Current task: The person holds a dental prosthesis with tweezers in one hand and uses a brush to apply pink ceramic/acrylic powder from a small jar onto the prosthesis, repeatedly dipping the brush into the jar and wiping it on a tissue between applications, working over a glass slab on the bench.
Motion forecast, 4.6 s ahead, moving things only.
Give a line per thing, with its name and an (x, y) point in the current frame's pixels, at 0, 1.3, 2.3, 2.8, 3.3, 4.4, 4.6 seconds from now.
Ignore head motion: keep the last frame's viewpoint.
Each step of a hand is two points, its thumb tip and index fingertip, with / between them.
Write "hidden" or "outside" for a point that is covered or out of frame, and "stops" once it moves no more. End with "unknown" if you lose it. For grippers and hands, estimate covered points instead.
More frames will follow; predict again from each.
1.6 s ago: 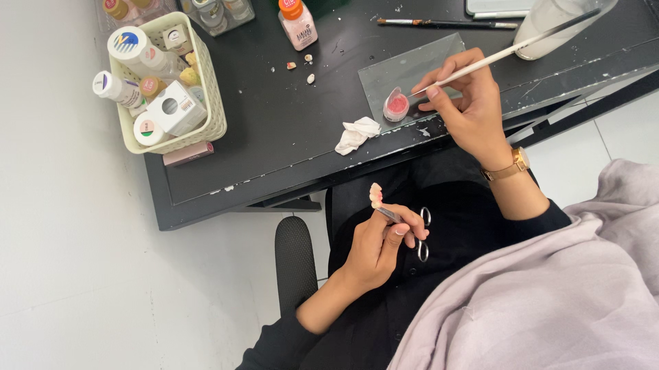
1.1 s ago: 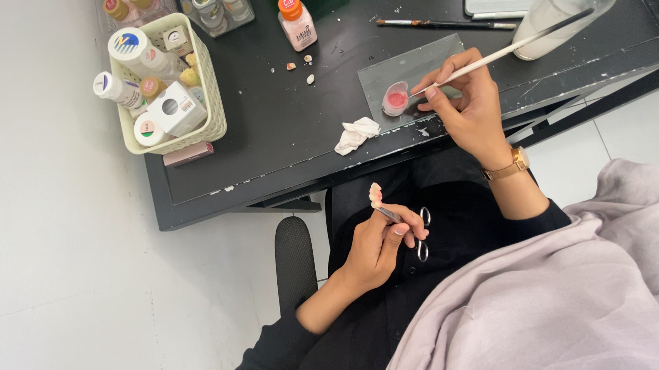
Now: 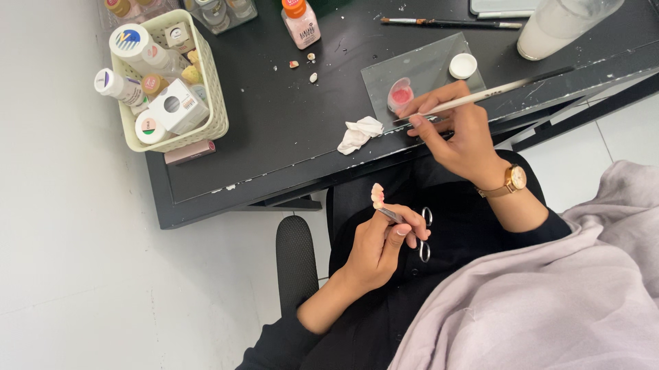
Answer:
white-handled fine brush: (482, 95) (501, 41) (512, 42) (513, 46) (506, 50) (508, 66) (507, 71)
right hand: (414, 116)/(427, 103) (433, 68)/(458, 56) (439, 70)/(465, 59) (441, 75)/(468, 64) (433, 82)/(461, 70) (429, 81)/(452, 75) (427, 83)/(450, 75)

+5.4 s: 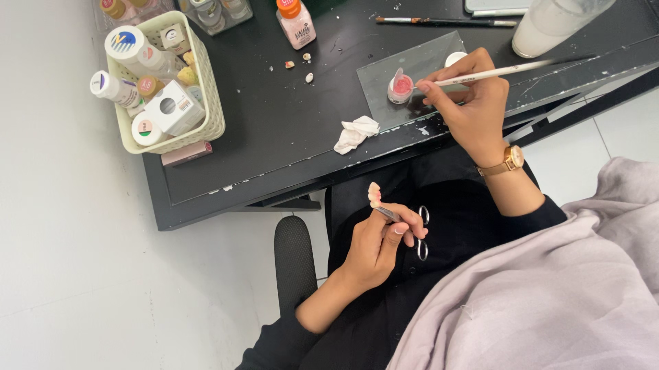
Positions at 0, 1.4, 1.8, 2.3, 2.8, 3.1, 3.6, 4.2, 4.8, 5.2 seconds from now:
white-handled fine brush: (502, 71) (502, 65) (493, 65) (497, 81) (476, 219) (474, 217) stops
left hand: (403, 223)/(413, 220) (403, 222)/(413, 219) (403, 222)/(412, 220) (401, 221)/(412, 217) (398, 223)/(410, 214) (401, 223)/(410, 212) (399, 222)/(409, 210) stops
right hand: (424, 82)/(448, 77) (427, 81)/(450, 65) (419, 90)/(421, 61) (432, 92)/(461, 83) (417, 210)/(433, 202) (412, 203)/(428, 198) (411, 205)/(427, 200) (408, 206)/(422, 202) (407, 209)/(421, 203) (410, 212)/(425, 204)

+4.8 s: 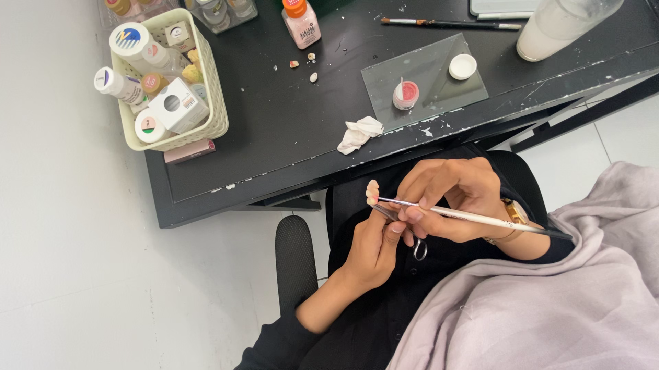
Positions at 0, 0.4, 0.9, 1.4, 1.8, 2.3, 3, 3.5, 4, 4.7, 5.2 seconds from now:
white-handled fine brush: (475, 218) (474, 217) (486, 197) (489, 90) (505, 79) (506, 47) (505, 49) (515, 48) (510, 44) (518, 40) (514, 51)
right hand: (410, 211)/(424, 204) (412, 213)/(428, 206) (433, 188)/(449, 180) (440, 85)/(445, 75) (440, 82)/(451, 75) (434, 75)/(452, 54) (436, 74)/(452, 53) (442, 72)/(462, 47) (440, 71)/(458, 46) (444, 71)/(466, 57) (441, 73)/(468, 65)

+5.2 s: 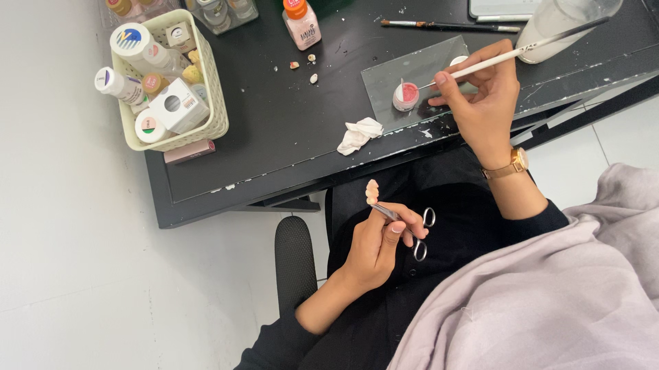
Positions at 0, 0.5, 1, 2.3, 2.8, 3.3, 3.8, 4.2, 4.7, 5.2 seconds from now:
white-handled fine brush: (513, 53) (534, 76) (491, 157) (490, 157) (492, 160) (493, 168) (485, 166) (481, 168) (523, 84) (508, 52)
right hand: (441, 75)/(468, 67) (464, 81)/(490, 77) (429, 173)/(451, 156) (426, 174)/(448, 157) (423, 179)/(445, 163) (418, 185)/(440, 168) (417, 187)/(437, 171) (417, 191)/(436, 175) (458, 88)/(488, 74) (436, 78)/(474, 41)

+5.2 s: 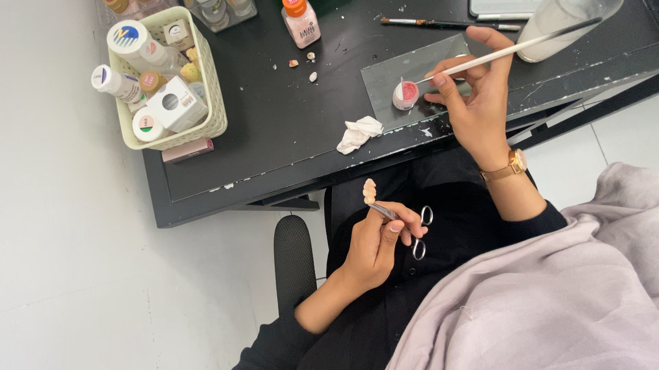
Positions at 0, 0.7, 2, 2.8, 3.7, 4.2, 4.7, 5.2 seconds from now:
white-handled fine brush: (508, 50) (516, 47) (504, 182) (507, 183) (509, 181) (502, 182) (501, 186) (501, 171)
left hand: (399, 222)/(411, 217) (399, 222)/(411, 217) (399, 224)/(411, 194) (400, 223)/(411, 197) (400, 222)/(412, 213) (399, 222)/(412, 201) (397, 222)/(410, 217) (397, 221)/(409, 218)
right hand: (436, 77)/(474, 40) (443, 75)/(486, 31) (423, 189)/(460, 169) (422, 192)/(455, 173) (426, 192)/(458, 174) (418, 195)/(449, 175) (418, 200)/(448, 178) (429, 187)/(461, 165)

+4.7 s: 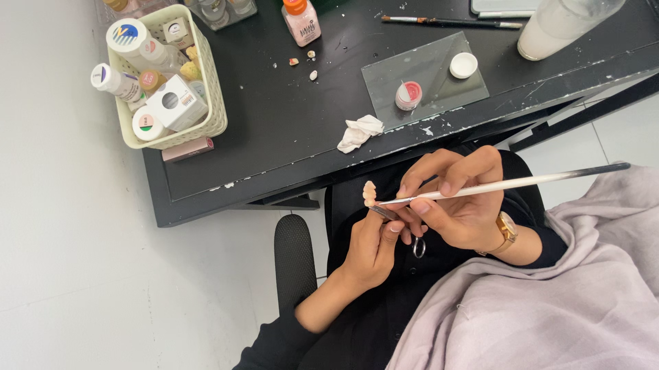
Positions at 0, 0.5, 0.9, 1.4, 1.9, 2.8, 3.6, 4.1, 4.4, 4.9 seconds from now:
white-handled fine brush: (502, 185) (502, 170) (519, 60) (513, 42) (518, 45) (452, 35) (501, 46) (523, 62) (553, 63) (550, 86)
ring-handled metal tweezers: (396, 219) (397, 218) (397, 217) (398, 218) (398, 218) (393, 218) (366, 149) (384, 136) (390, 149) (396, 154)
dental bridge prosthesis: (369, 193) (369, 191) (372, 190) (373, 190) (372, 190) (374, 184) (354, 110) (379, 96) (387, 110) (402, 122)
small jar of pink powder: (409, 95) (409, 95) (409, 95) (409, 95) (409, 95) (409, 95) (409, 95) (405, 103) (415, 98) (416, 75)
left hand: (398, 221)/(411, 216) (398, 220)/(410, 217) (400, 220)/(412, 216) (400, 220)/(412, 216) (400, 220)/(412, 216) (394, 217)/(401, 220) (408, 158)/(386, 124) (413, 152)/(402, 125) (424, 158)/(403, 147) (423, 156)/(402, 119)
right hand: (419, 199)/(449, 177) (430, 186)/(462, 164) (455, 80)/(488, 47) (438, 77)/(459, 44) (444, 76)/(465, 44) (415, 77)/(416, 23) (435, 98)/(439, 48) (450, 110)/(468, 83) (466, 110)/(489, 83) (468, 119)/(493, 90)

